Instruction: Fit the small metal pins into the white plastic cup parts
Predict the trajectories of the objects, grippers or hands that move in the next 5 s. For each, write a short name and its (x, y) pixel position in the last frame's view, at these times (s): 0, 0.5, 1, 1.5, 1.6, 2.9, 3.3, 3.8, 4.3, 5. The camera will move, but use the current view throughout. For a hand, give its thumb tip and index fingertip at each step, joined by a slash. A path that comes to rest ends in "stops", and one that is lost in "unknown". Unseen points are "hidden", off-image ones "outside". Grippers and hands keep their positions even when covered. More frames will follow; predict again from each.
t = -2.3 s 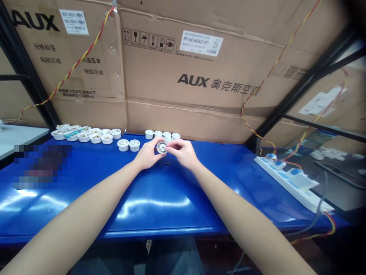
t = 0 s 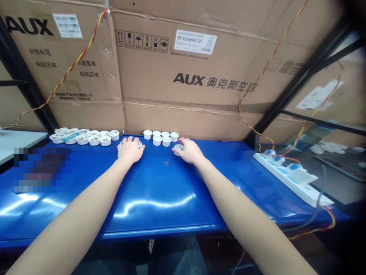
white plastic cup part: (179, 148) (211, 151) stops
white plastic cup part: (123, 144) hidden hidden hidden (195, 145) stops
white plastic cup part: (139, 145) hidden hidden hidden (202, 152) stops
white plastic cup part: (157, 141) (157, 141) (157, 141) (155, 142) (155, 144) (154, 149) (155, 149) (158, 148) (160, 149) (163, 153)
left hand: (144, 145)/(141, 142) (151, 142)/(153, 133) (151, 142)/(153, 136) (154, 149)/(155, 144) (154, 150)/(154, 147) (155, 154)/(157, 145) (156, 154)/(157, 145) (160, 153)/(162, 142) (162, 155)/(164, 142) (166, 160)/(170, 146)
right hand: (173, 148)/(176, 141) (158, 154)/(153, 146) (180, 147)/(177, 144) (178, 145)/(175, 144) (172, 151)/(169, 152) (169, 167)/(166, 167) (168, 167)/(167, 166) (172, 168)/(169, 168) (171, 153)/(171, 157) (169, 151)/(169, 154)

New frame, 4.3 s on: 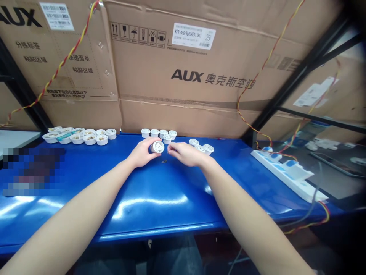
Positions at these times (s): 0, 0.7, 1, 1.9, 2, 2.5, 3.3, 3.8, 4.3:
white plastic cup part: (158, 147) (161, 152) (162, 149) (184, 143) (186, 144) (193, 146) stops
white plastic cup part: (167, 139) (167, 139) (167, 139) (167, 139) (167, 139) (167, 139) (152, 148) stops
right hand: (170, 152)/(170, 155) (167, 150)/(168, 153) (164, 147)/(164, 149) (179, 146)/(182, 141) (183, 146)/(185, 141) (167, 149)/(166, 136) (166, 158)/(164, 159) (164, 157)/(162, 158) (163, 158)/(161, 159)

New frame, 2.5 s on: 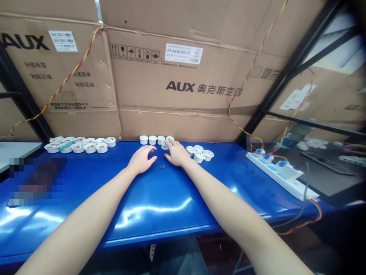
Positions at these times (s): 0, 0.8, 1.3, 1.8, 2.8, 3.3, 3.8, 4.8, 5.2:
white plastic cup part: (165, 145) (150, 154) (151, 154) (151, 154) (151, 154) (151, 154) (151, 154) (157, 156) (158, 158)
right hand: (165, 155)/(164, 142) (164, 163)/(163, 165) (162, 163)/(160, 164) (161, 163)/(159, 164) (164, 163)/(160, 162) (166, 161)/(162, 162) (165, 163)/(161, 162) (160, 158)/(160, 157) (159, 159)/(160, 158)

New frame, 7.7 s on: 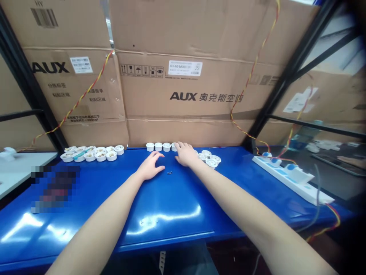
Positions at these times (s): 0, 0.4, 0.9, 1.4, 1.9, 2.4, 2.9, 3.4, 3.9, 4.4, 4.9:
white plastic cup part: (175, 147) (172, 156) (162, 161) (161, 161) (163, 161) (161, 161) (163, 162) (165, 162) (166, 163) (165, 159) (172, 158)
right hand: (177, 157)/(176, 146) (174, 162)/(171, 154) (174, 171)/(170, 173) (172, 171)/(169, 172) (170, 166)/(169, 168) (167, 161)/(166, 163) (170, 160)/(169, 162) (170, 162)/(168, 162) (170, 162)/(169, 162) (168, 159)/(163, 154) (170, 161)/(168, 154)

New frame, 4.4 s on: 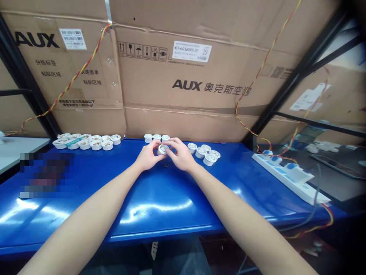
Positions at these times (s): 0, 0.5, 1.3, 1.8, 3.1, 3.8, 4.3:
white plastic cup part: (163, 150) (171, 150) (183, 149) (191, 149) stops
white plastic cup part: (148, 138) (148, 138) (150, 140) (154, 150) (163, 154) (165, 155) (165, 152)
left hand: (167, 156)/(165, 146) (160, 153)/(159, 146) (153, 145)/(152, 141) (156, 154)/(157, 151) (166, 160)/(167, 150) (169, 161)/(169, 149) (168, 160)/(168, 146)
right hand: (166, 150)/(161, 145) (168, 153)/(166, 146) (180, 149)/(178, 145) (171, 166)/(168, 166) (169, 151)/(169, 154) (167, 152)/(168, 154) (164, 153)/(166, 147)

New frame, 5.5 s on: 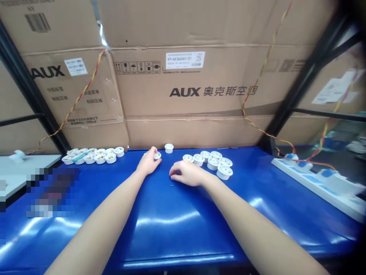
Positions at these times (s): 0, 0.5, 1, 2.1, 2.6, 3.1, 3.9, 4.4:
white plastic cup part: (157, 157) (158, 164) hidden (165, 164) (166, 165) (168, 162) (181, 161) (183, 158)
white plastic cup part: (169, 148) (169, 148) (169, 148) (169, 148) (169, 148) (169, 148) (169, 149) (162, 159)
left hand: (161, 159)/(159, 155) (161, 169)/(162, 158) (169, 170)/(171, 166) (169, 168)/(171, 159) (168, 169)/(171, 160) (169, 168)/(170, 151) (170, 159)/(172, 148) (165, 162)/(162, 156)
right hand: (174, 176)/(171, 178) (173, 177)/(172, 178) (171, 166)/(172, 171) (170, 162)/(170, 166) (168, 163)/(170, 168) (165, 166)/(166, 156) (180, 161)/(176, 155) (175, 188)/(172, 187)

